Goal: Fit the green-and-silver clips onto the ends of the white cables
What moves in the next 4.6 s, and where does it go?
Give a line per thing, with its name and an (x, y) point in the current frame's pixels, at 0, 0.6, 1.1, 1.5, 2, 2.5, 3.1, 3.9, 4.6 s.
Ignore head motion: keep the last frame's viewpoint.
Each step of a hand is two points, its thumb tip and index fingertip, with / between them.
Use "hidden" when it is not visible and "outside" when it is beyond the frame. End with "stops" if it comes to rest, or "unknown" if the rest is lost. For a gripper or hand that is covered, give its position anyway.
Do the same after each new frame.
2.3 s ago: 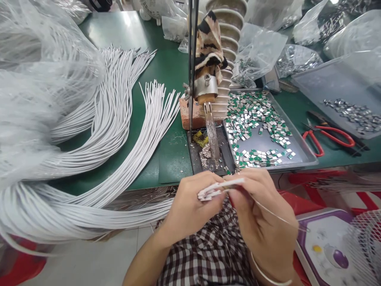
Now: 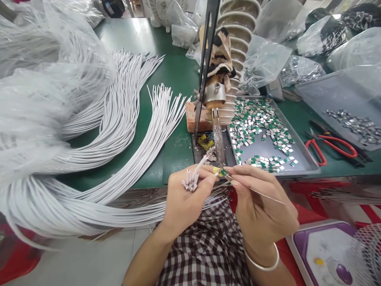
bunch of white cables: (191, 181) (190, 182) (189, 182) (148, 197) (116, 232) (105, 246) (164, 217) (192, 184) (192, 182)
thin solder wire: (260, 193) (268, 195) (262, 185) (247, 209) (266, 212) (224, 215) (279, 149) (266, 197) (273, 195)
left hand: (211, 176)/(218, 187) (211, 177)/(217, 187) (209, 176)/(215, 185) (178, 185)/(179, 195) (163, 207)/(159, 227) (151, 220)/(153, 236) (197, 204)/(198, 214) (211, 178)/(219, 189) (210, 178)/(217, 189)
right hand: (233, 178)/(231, 176) (242, 180)/(231, 182) (238, 174)/(230, 172) (222, 203)/(220, 215) (223, 203)/(217, 206) (203, 208)/(202, 218) (252, 148)/(251, 156) (224, 179)/(225, 179) (239, 178)/(237, 175)

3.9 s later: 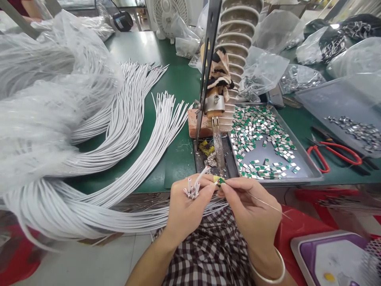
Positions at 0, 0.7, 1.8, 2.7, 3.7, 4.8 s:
bunch of white cables: (192, 189) (193, 188) (193, 183) (198, 187) (191, 179) (174, 191)
thin solder wire: (265, 203) (271, 202) (263, 203) (258, 209) (256, 201) (267, 203)
green-and-silver clip: (221, 181) (224, 182) (224, 177) (221, 179) (216, 171) (228, 196)
left hand: (211, 184)/(219, 195) (210, 183)/(217, 194) (212, 180)/(219, 191) (215, 186)/(214, 198) (214, 178)/(212, 189) (192, 182)/(200, 186)
right hand: (224, 185)/(225, 185) (238, 184)/(236, 181) (233, 180)/(233, 181) (231, 186)/(222, 180) (228, 182)/(228, 180) (237, 196)/(240, 196)

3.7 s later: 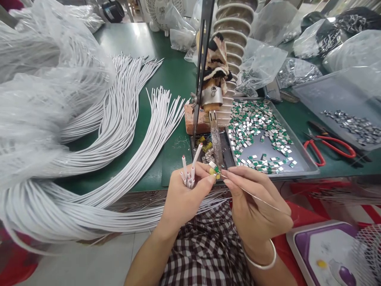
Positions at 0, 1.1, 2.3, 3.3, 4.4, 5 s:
bunch of white cables: (189, 176) (172, 189) (183, 201) (189, 193) (190, 184) (188, 184)
thin solder wire: (256, 197) (267, 198) hidden (271, 168) (260, 196) (259, 193)
green-and-silver clip: (215, 168) (227, 192) hidden hidden hidden hidden
green-and-silver clip: hidden hidden hidden (239, 163) (223, 177) (223, 178)
left hand: (213, 175)/(211, 185) (190, 179)/(198, 182) (208, 197)/(210, 204) (210, 184)/(214, 192) (211, 177)/(216, 185) (211, 178)/(216, 186)
right hand: (227, 178)/(227, 176) (236, 192)/(239, 192) (242, 178)/(230, 180) (245, 161)/(237, 161) (232, 182)/(228, 180) (230, 185)/(228, 182)

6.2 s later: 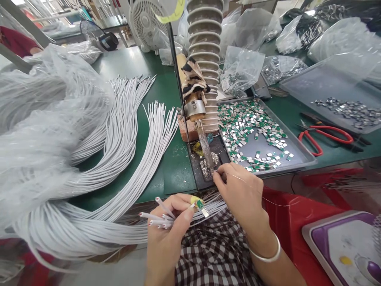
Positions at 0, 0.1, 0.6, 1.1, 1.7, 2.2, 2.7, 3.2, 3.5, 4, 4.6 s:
bunch of white cables: (162, 219) (162, 219) (164, 218) (164, 218) (154, 237) (160, 217) (185, 190) (187, 185) (184, 189) (198, 188) (185, 182)
thin solder wire: (239, 178) (243, 175) (254, 177) (243, 172) (240, 180) (259, 192) (260, 183) (254, 192) (253, 191) (255, 194) (251, 190)
green-and-silver clip: (202, 207) (201, 208) (203, 206) (202, 207) (201, 222) (201, 206) (216, 181) (217, 174) (216, 179) (219, 179) (214, 176)
lump of silver solder scrap: (209, 161) (210, 162) (208, 165) (209, 166) (206, 178) (221, 168) (203, 162) stops
left hand: (192, 205)/(192, 216) (192, 205)/(192, 216) (193, 203)/(193, 216) (191, 204)/(193, 217) (190, 215)/(190, 230) (191, 204)/(193, 214) (205, 182)/(208, 190) (208, 177)/(213, 185) (206, 180)/(211, 187) (212, 181)/(212, 194) (209, 176)/(209, 184)
right hand: (215, 167)/(220, 177) (222, 162)/(223, 170) (219, 169)/(222, 165) (219, 161)/(217, 167) (213, 175)/(215, 198) (225, 172)/(223, 183) (238, 176)/(234, 176) (229, 177)/(224, 175) (227, 182)/(223, 180) (227, 179)/(220, 178) (221, 176)/(221, 178)

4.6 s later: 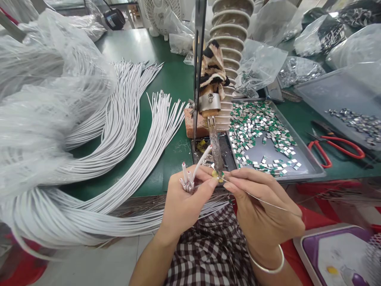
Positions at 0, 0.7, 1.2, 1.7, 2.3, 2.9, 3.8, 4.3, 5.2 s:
bunch of white cables: (188, 182) (194, 197) (205, 223) (203, 208) (199, 204) (192, 191) (190, 187) (190, 191) (192, 191)
thin solder wire: (262, 201) (267, 199) (266, 226) (264, 219) (261, 161) (261, 190) (268, 213) (273, 195) (265, 194)
green-and-silver clip: (221, 180) (225, 190) hidden hidden hidden hidden hidden hidden hidden
left hand: (215, 179)/(214, 188) (213, 191)/(221, 205) (217, 205)/(220, 220) (220, 200)/(221, 213) (218, 199)/(228, 205) (212, 184)/(218, 192) (212, 180)/(218, 189) (210, 184)/(215, 192) (212, 186)/(217, 193)
right hand: (228, 180)/(229, 184) (235, 189)/(236, 190) (226, 210)/(222, 211) (230, 207)/(222, 205) (247, 160)/(242, 162) (226, 184)/(227, 184) (236, 187)/(228, 181) (244, 185)/(230, 188) (236, 184)/(227, 190)

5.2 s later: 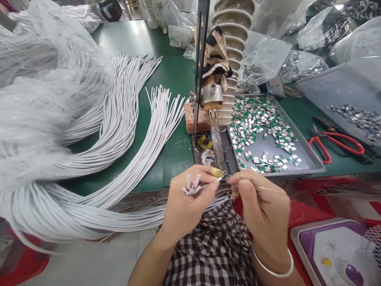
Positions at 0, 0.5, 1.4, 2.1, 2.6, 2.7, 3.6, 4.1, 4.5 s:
bunch of white cables: (192, 186) (191, 178) (175, 184) (193, 201) (191, 196) (195, 196) (189, 187) (189, 181) (188, 185)
thin solder wire: (266, 188) (264, 198) (269, 189) (266, 207) (265, 202) (265, 201) (263, 192) (260, 194) (264, 194)
green-and-silver clip: (224, 179) (220, 170) (229, 183) hidden hidden hidden hidden hidden hidden
left hand: (213, 181)/(218, 188) (216, 176)/(216, 187) (194, 173)/(208, 182) (214, 192)/(217, 209) (215, 192)/(222, 194) (220, 194)/(224, 194) (212, 179)/(218, 187) stops
right hand: (237, 179)/(228, 185) (236, 180)/(233, 178) (237, 181)/(239, 185) (228, 198)/(222, 200) (248, 151)/(248, 155) (245, 150)/(245, 157) (226, 179)/(226, 179) (234, 181)/(229, 177) (242, 184)/(232, 182)

